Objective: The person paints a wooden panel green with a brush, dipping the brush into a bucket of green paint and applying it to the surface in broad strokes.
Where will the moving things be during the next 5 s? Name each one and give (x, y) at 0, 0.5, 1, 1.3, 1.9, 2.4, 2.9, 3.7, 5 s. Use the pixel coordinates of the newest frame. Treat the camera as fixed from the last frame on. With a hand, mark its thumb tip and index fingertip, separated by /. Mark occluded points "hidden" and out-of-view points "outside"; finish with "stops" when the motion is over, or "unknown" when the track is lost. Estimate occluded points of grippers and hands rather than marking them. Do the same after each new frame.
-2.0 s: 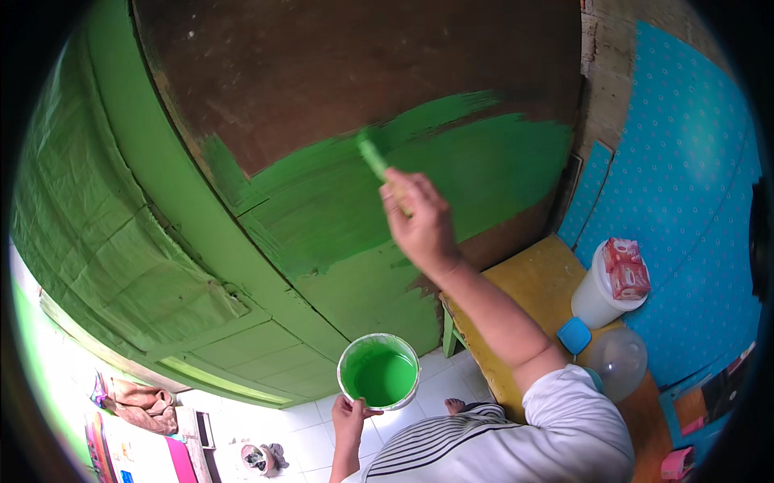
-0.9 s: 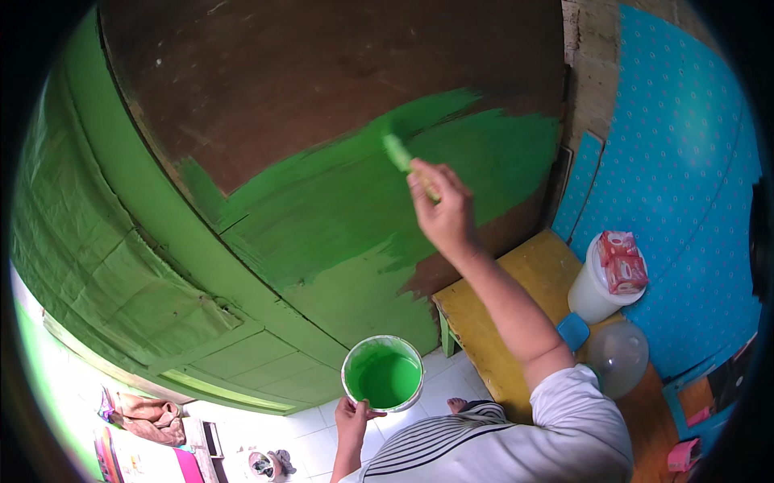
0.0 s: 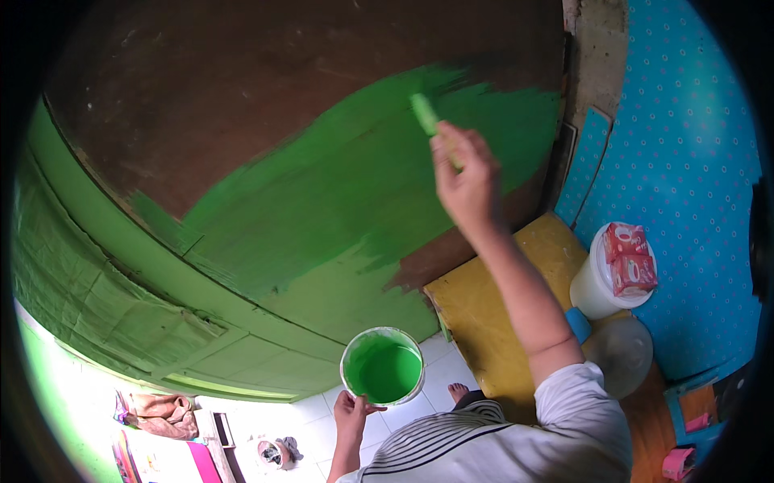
green paintbrush: (432, 124) (423, 115) (398, 132) (236, 244) (327, 170) (196, 282) (201, 287) (182, 280) (302, 386)
white bucket of green paint: (382, 367) (373, 375) (355, 380) (354, 380) (350, 388) (340, 394) (336, 392) (337, 391) (331, 384)
left hand: (361, 394)/(360, 396) (350, 401)/(350, 404) (339, 405)/(337, 409) (338, 404)/(335, 408) (336, 411)/(330, 416) (328, 417)/(324, 422) (325, 416)/(321, 421) (327, 414)/(322, 421) (324, 407)/(322, 412)
right hand: (438, 144)/(442, 128) (446, 120)/(442, 112) (404, 146)/(411, 132) (252, 273)/(251, 249) (336, 192)/(341, 174) (211, 299)/(209, 280) (220, 303)/(212, 286) (208, 301)/(193, 291) (303, 388)/(309, 378)

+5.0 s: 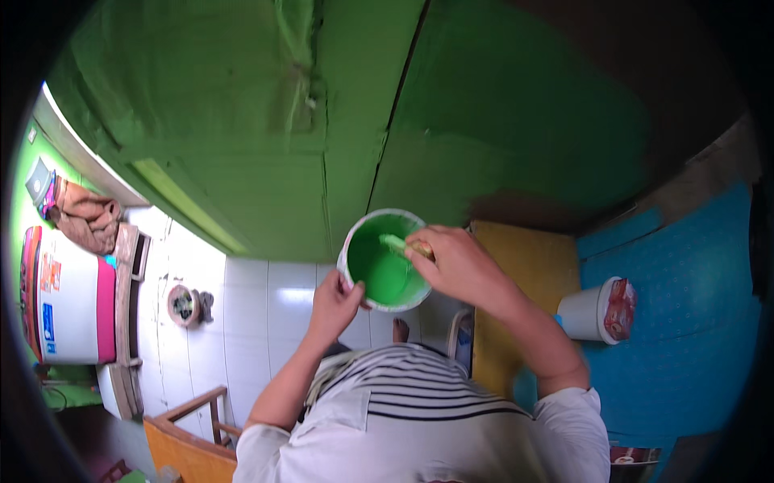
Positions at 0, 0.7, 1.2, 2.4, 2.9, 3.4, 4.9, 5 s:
green paintbrush: (404, 248) (400, 243) (435, 235) (452, 47) (471, 49) (482, 47) (576, 40) (612, 75)
left hand: (359, 283)/(351, 287) (363, 285)/(350, 294) (355, 270)/(345, 279) (347, 278)/(337, 286) (343, 283)/(333, 290) (345, 285)/(335, 290) (361, 275)/(353, 277) (366, 273)/(357, 277)
right hand: (413, 250)/(415, 242) (409, 238)/(407, 233) (474, 235)/(458, 233) (469, 100)/(469, 71) (480, 99)/(485, 71) (493, 90)/(503, 66) (593, 65)/(589, 57) (625, 93)/(621, 87)

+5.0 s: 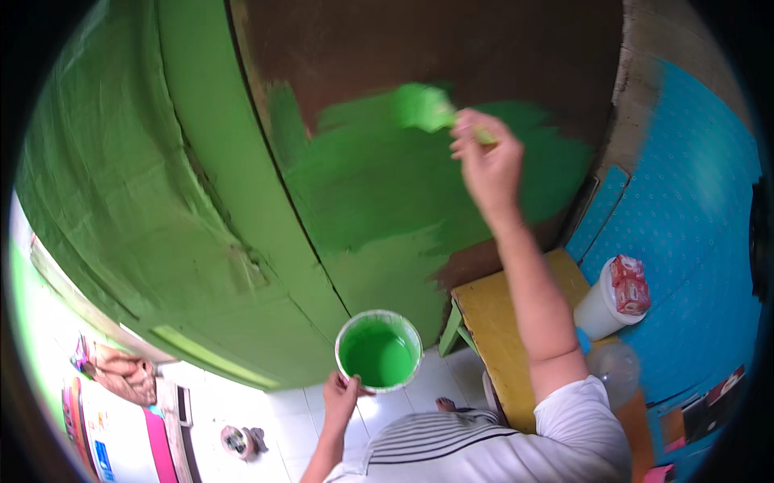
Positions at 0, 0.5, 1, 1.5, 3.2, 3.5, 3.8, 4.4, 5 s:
green paintbrush: (444, 115) (399, 316) (380, 336) (395, 320) (363, 148) (407, 135) (555, 112) (307, 150) (310, 149)
white bucket of green paint: (379, 351) (381, 342) (373, 348) (365, 343) (380, 352) (379, 353) (388, 353) (376, 365) (363, 368)
left hand: (356, 374)/(351, 379) (364, 368)/(359, 375) (362, 373)/(355, 383) (353, 368)/(346, 378) (359, 377)/(354, 381) (360, 379)/(355, 383) (367, 376)/(359, 382) (358, 391)/(351, 397) (345, 392)/(338, 399)
right hand: (462, 121)/(462, 115) (411, 308)/(411, 301) (381, 334)/(385, 330) (421, 303)/(415, 306) (369, 177)/(374, 159) (422, 150)/(423, 136) (567, 120)/(564, 117) (319, 177)/(325, 157) (331, 167)/(336, 149)

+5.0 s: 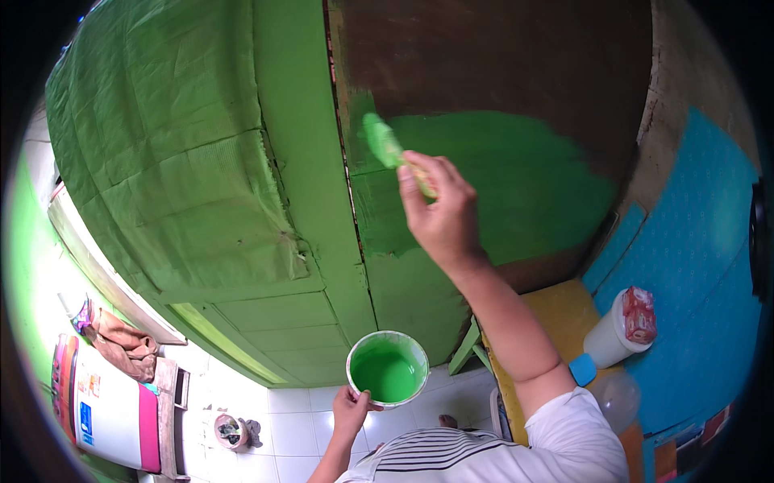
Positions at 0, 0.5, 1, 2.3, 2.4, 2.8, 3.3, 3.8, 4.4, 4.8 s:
green paintbrush: (394, 155) (391, 161) (552, 137) (553, 138) (529, 141) (590, 141) (569, 153) (569, 161) (581, 162) (585, 166)
white bucket of green paint: (387, 369) (389, 370) (381, 370) (438, 346) (442, 343) (451, 340) (455, 341) (459, 341) stops
left hand: (366, 391)/(358, 397) (367, 392)/(359, 395) (361, 391)/(353, 396) (414, 364)/(408, 368) (418, 362)/(411, 367) (427, 359)/(422, 361) (433, 359)/(427, 363) (439, 359)/(433, 364) stops
right hand: (411, 172)/(416, 158) (407, 179)/(411, 164) (553, 149)/(555, 144) (555, 154)/(558, 146) (536, 158)/(536, 149) (602, 148)/(597, 145) (572, 166)/(575, 158) (579, 173)/(576, 166) (585, 173)/(586, 165) (595, 176)/(590, 170)

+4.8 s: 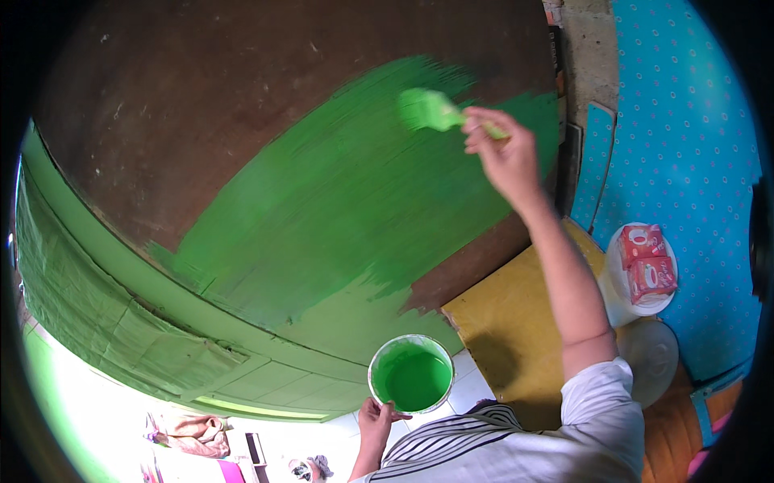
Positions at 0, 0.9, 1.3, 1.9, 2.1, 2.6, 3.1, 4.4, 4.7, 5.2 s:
green paintbrush: (450, 116) (475, 125) (460, 129) (240, 270) (369, 154) (230, 256) (253, 278) (390, 334) (470, 333) (499, 336)
white bucket of green paint: (411, 374) (417, 370) (408, 375) (396, 389) (391, 394) (379, 401) (377, 403) (425, 376) (453, 360) (481, 352)
left hand: (390, 401)/(385, 406) (394, 397)/(390, 401) (389, 402)/(384, 406) (379, 412)/(375, 416) (374, 415)/(370, 418) (364, 422)/(360, 426) (363, 424)/(357, 430) (404, 395)/(400, 397) (429, 375)/(429, 376) (458, 363)/(457, 367)
right hand: (470, 123)/(467, 113) (493, 135)/(490, 126) (470, 142)/(473, 131) (260, 285)/(259, 266) (391, 164)/(393, 149) (250, 277)/(245, 256) (267, 290)/(268, 271) (410, 345)/(408, 330) (490, 344)/(488, 333) (516, 344)/(515, 338)

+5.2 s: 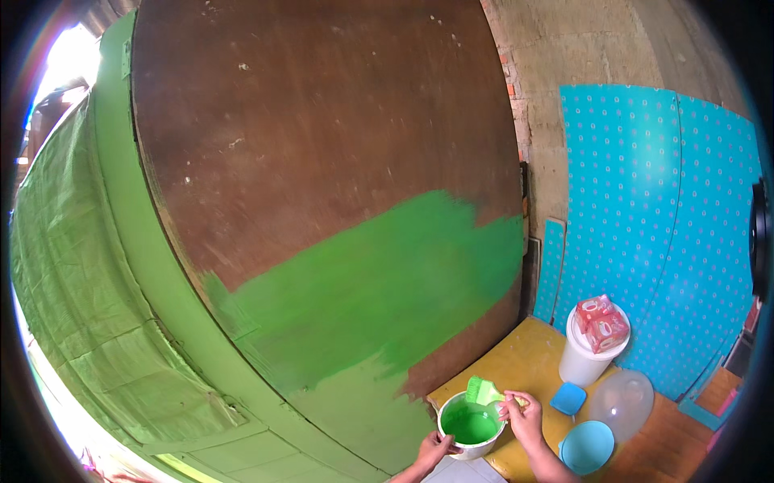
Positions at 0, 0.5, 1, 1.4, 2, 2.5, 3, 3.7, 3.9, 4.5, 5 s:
green paintbrush: (491, 395) (501, 398) (503, 401) (501, 399) (461, 406) (434, 422) (438, 421) (452, 406) (456, 380) (501, 241) (530, 206)
white bucket of green paint: (470, 424) (477, 424) (475, 423) (478, 422) (445, 422) (434, 433) (433, 434) (423, 423) (426, 421) (433, 422) (437, 415)
left hand: (451, 435)/(449, 440) (459, 433)/(453, 439) (457, 435)/(454, 441) (457, 426)/(451, 433) (423, 439)/(418, 444) (416, 449)/(408, 457) (411, 453)/(405, 461) (397, 441)/(396, 446) (399, 439)/(396, 445) (408, 440)/(407, 443) (414, 434)/(414, 436)
right hand: (507, 397)/(504, 395) (517, 397)/(514, 398) (519, 400)/(517, 400) (518, 395)/(515, 396) (468, 404)/(471, 399) (435, 424)/(442, 421) (444, 419)/(445, 417) (482, 394)/(470, 400) (490, 372)/(477, 375) (520, 246)/(513, 243) (542, 210)/(539, 209)

